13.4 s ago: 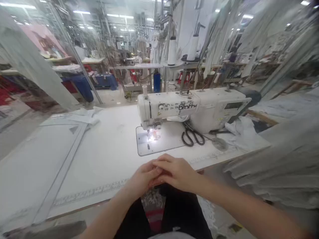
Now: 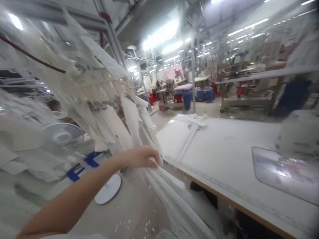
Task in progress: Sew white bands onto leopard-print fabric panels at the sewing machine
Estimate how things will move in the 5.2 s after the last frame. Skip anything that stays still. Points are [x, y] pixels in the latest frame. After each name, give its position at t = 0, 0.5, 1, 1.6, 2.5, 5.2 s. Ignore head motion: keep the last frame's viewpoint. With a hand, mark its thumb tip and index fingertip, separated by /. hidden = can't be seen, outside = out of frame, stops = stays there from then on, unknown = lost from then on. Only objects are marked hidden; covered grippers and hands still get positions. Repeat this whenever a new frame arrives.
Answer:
leopard-print fabric panel: hidden hidden outside [227, 191] [210, 178] [225, 163]
leopard-print fabric panel: [174, 202] hidden hidden outside stops
left hand: [154, 165]/[155, 163] [104, 103]/[101, 101] [104, 114]/[97, 111] [222, 164]/[220, 169] [229, 143]/[226, 136] unknown

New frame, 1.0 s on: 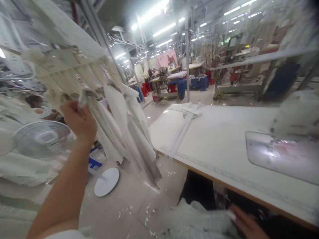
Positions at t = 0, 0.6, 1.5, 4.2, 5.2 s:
leopard-print fabric panel: [199, 222] [222, 176] [205, 164] [218, 149] [218, 149]
left hand: [85, 106]/[75, 103] [218, 151]/[217, 156] [223, 129]/[220, 123] unknown
right hand: [217, 207]/[216, 204] [275, 208]/[279, 208] [227, 203]/[220, 200] outside/[275, 218] unknown

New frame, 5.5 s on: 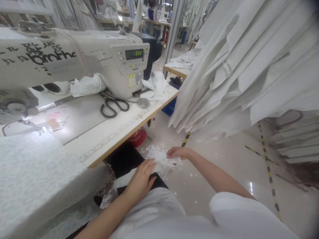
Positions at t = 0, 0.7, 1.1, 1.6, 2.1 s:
white fabric band: [152, 166] [168, 175] [157, 174] [18, 238] [67, 174]
white fabric band: hidden [154, 159] [141, 185] [141, 176] [141, 167]
left hand: [151, 176]/[156, 165] [144, 146]/[147, 149] [140, 162]/[141, 153] outside [25, 145]/[28, 149]
right hand: [166, 156]/[167, 158] [175, 176]/[170, 169] [157, 170]/[164, 177] [4, 238]/[12, 229] [92, 188]/[100, 192]

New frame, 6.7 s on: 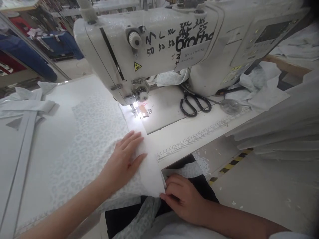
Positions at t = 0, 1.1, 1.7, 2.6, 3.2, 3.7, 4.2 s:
leopard-print fabric panel: [100, 156] [88, 164] [94, 166] [89, 176] [92, 171] [93, 165] [92, 167]
white fabric band: [146, 151] [138, 152] [138, 148] [130, 144] [132, 144] stops
left hand: [145, 154]/[145, 139] [136, 152]/[140, 137] [126, 123]/[125, 114] [87, 133]/[96, 134] [84, 149]/[98, 149] [84, 144]/[97, 143] [82, 142]/[93, 139]
right hand: [164, 193]/[171, 204] [153, 174]/[152, 185] [144, 134]/[139, 140] [141, 136]/[136, 140] [144, 135]/[135, 139] stops

